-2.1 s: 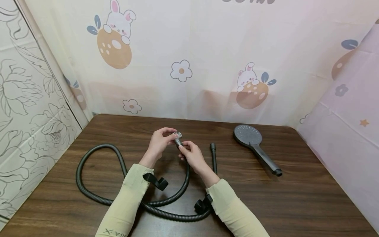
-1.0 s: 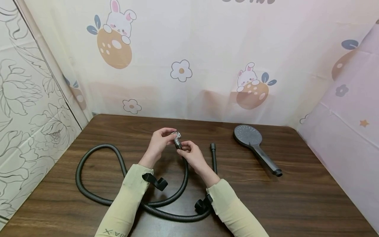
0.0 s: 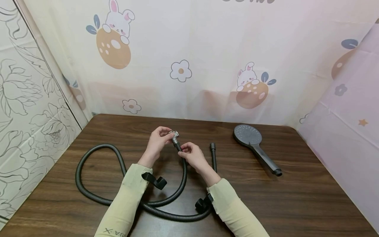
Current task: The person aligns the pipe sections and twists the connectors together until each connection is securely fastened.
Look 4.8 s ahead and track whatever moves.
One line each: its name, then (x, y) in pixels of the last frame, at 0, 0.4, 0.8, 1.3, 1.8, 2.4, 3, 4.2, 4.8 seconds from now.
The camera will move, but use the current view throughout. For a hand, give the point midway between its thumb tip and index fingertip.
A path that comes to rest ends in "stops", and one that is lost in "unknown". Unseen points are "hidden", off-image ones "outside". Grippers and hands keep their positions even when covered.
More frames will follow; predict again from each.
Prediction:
silver metal valve connector: (175, 136) (173, 136) (174, 137) (173, 139) (173, 141) (170, 141) (168, 143) stops
left hand: (178, 132) (178, 133) (178, 133) (177, 136) (175, 139) (172, 139) (169, 140) (169, 138) (175, 136)
right hand: (185, 151) (184, 152) (184, 152) (184, 153) (182, 155) (179, 155) (177, 156) (182, 153) (193, 150)

